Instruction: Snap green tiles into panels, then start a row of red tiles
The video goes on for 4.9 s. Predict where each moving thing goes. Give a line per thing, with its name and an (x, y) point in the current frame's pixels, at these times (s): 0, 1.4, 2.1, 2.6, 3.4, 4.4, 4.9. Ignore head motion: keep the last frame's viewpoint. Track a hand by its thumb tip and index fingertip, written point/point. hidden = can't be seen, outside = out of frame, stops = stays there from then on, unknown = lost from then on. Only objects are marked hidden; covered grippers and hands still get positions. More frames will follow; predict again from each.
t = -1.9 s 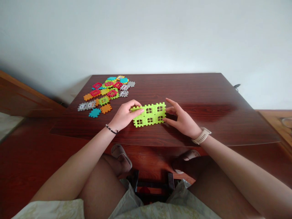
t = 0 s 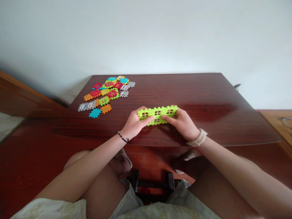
green six-tile window panel: (157, 116) (161, 112) (160, 113) (159, 113) (159, 113) (158, 114) (153, 109)
left hand: (155, 117)/(150, 116) (152, 114)/(150, 113) (151, 115)/(149, 115) (151, 115)/(148, 116) (156, 116)/(153, 115) (155, 116)/(151, 116) (151, 111)/(149, 109)
right hand: (160, 117)/(163, 114) (164, 114)/(168, 109) (164, 113)/(166, 112) (164, 114)/(167, 114) (161, 116)/(164, 115) (160, 117)/(161, 116) (164, 112)/(163, 113)

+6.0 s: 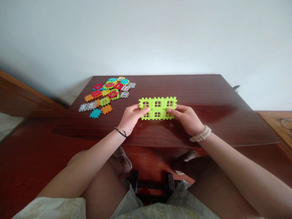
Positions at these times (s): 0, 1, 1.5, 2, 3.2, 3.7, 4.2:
green six-tile window panel: (157, 109) (181, 98) (203, 100) hidden (204, 99) (205, 99) (216, 95)
left hand: (151, 109)/(149, 109) (144, 106)/(148, 111) (142, 108)/(146, 112) (145, 110)/(148, 114) (151, 122)/(154, 123) stops
right hand: (166, 110)/(165, 111) (198, 93)/(196, 95) (218, 95)/(218, 97) unknown

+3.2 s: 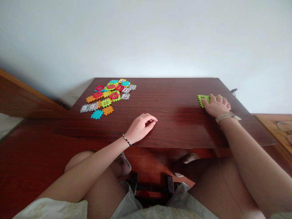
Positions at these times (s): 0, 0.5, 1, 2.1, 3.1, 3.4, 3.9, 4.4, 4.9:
green six-tile window panel: (208, 100) (208, 100) (218, 97) stops
left hand: (154, 123)/(157, 124) (154, 123)/(157, 124) (154, 122)/(157, 123) (155, 121)/(158, 123) (156, 121)/(158, 123) (155, 121)/(158, 123) (156, 122)/(159, 123) (135, 104)/(137, 103) (114, 100)/(115, 97)
right hand: (201, 98)/(210, 95) (202, 98)/(211, 95) (202, 96)/(212, 91) (154, 133)/(151, 114) (154, 131)/(150, 114) stops

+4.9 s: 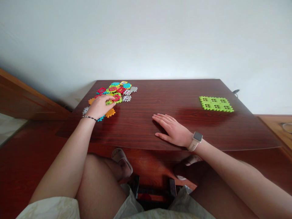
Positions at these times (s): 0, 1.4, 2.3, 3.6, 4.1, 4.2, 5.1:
green window tile: (109, 103) (110, 100) (148, 114) (161, 122) stops
left hand: (115, 103)/(116, 100) (114, 104)/(113, 95) (149, 119)/(153, 107) (155, 125)/(159, 119) (155, 124)/(156, 119) stops
right hand: (156, 134)/(152, 118) (154, 133)/(150, 118) (160, 126)/(155, 113) (165, 125)/(162, 117) stops

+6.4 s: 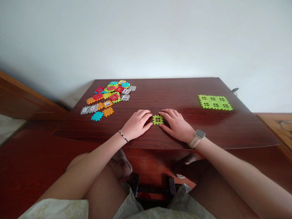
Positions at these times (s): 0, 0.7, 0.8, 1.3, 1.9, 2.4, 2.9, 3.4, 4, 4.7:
green window tile: (116, 99) (116, 99) (116, 99) (116, 99) (116, 99) (116, 99) (120, 101) (121, 102) (122, 106) (126, 109)
left hand: (152, 123)/(153, 117) (152, 122)/(154, 117) (151, 122)/(154, 118) (152, 123)/(154, 117) (133, 109)/(130, 104) (125, 107)/(119, 103) (125, 108)/(121, 105) (123, 107)/(121, 105) (125, 107)/(123, 108) (129, 112)/(127, 112)

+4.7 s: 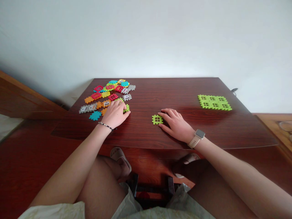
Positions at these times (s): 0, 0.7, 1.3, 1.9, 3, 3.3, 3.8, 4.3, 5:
green window tile: (126, 108) (132, 112) (140, 116) (145, 118) (147, 120) stops
left hand: (129, 112)/(126, 111) (135, 116)/(132, 112) (141, 123)/(142, 113) (144, 123)/(147, 117) (147, 124)/(148, 118) stops

